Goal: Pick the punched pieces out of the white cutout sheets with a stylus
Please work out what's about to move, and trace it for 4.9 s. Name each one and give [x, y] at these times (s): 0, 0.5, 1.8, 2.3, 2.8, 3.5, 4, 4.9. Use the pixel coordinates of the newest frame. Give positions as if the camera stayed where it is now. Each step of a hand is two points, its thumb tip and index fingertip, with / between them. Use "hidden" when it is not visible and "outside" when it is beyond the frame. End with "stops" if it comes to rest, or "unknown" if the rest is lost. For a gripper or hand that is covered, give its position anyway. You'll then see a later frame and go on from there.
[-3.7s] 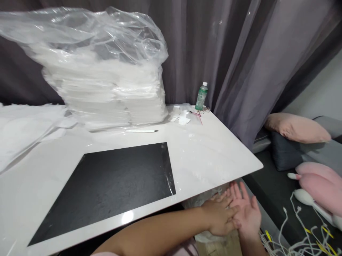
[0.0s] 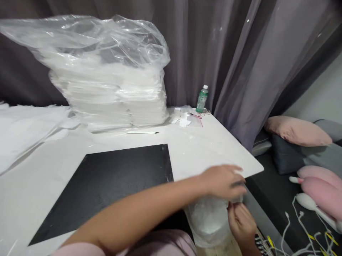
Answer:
left hand: [242, 191]/[242, 181] [195, 138]/[191, 129] [189, 143]/[186, 132] [195, 157]/[192, 142] [201, 172]/[197, 152] [212, 190]/[208, 166] [213, 195]/[214, 175] [244, 233]/[241, 206]
right hand: [228, 201]/[223, 210] [215, 158]/[213, 149] [190, 148]/[187, 136] [195, 166]/[191, 148] [204, 178]/[197, 161] [211, 175]/[202, 167] [216, 177]/[208, 173] unknown

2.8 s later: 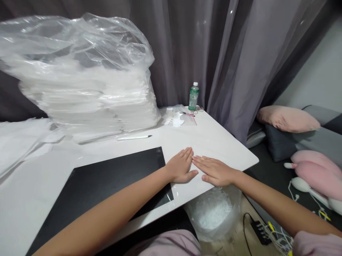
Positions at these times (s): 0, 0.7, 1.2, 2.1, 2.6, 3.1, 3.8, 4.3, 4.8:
left hand: [198, 173]/[193, 153] [210, 190]/[204, 166] [212, 195]/[212, 175] [245, 229]/[241, 202] unknown
right hand: [202, 179]/[193, 163] [208, 176]/[198, 168] [214, 177]/[205, 174] unknown

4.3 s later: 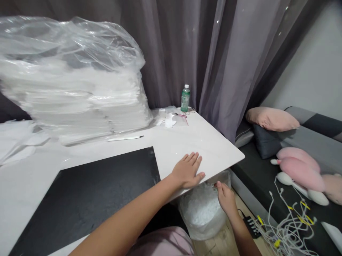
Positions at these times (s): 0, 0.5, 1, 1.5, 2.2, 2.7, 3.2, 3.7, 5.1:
left hand: [204, 173]/[200, 157] [212, 192]/[210, 170] [224, 221]/[224, 197] [219, 217]/[216, 198] [196, 223]/[189, 234] [193, 220]/[190, 226] [192, 218]/[190, 223] [213, 186]/[200, 163] [209, 212]/[208, 213]
right hand: [217, 181]/[214, 187] [234, 178]/[223, 182] unknown

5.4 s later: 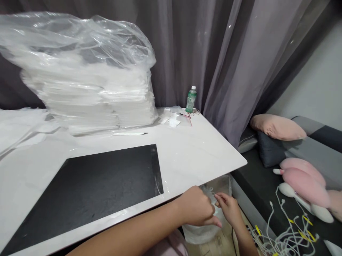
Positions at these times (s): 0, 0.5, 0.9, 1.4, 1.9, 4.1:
left hand: [220, 226]/[205, 211] [208, 193]/[214, 169] [210, 175]/[201, 153] [212, 204]/[219, 185] [216, 191]/[212, 165] [214, 218]/[210, 215]
right hand: [214, 194]/[213, 198] [227, 168]/[226, 161] [217, 174]/[213, 158] [223, 195]/[216, 188] [212, 164]/[211, 150] [202, 212]/[199, 202]

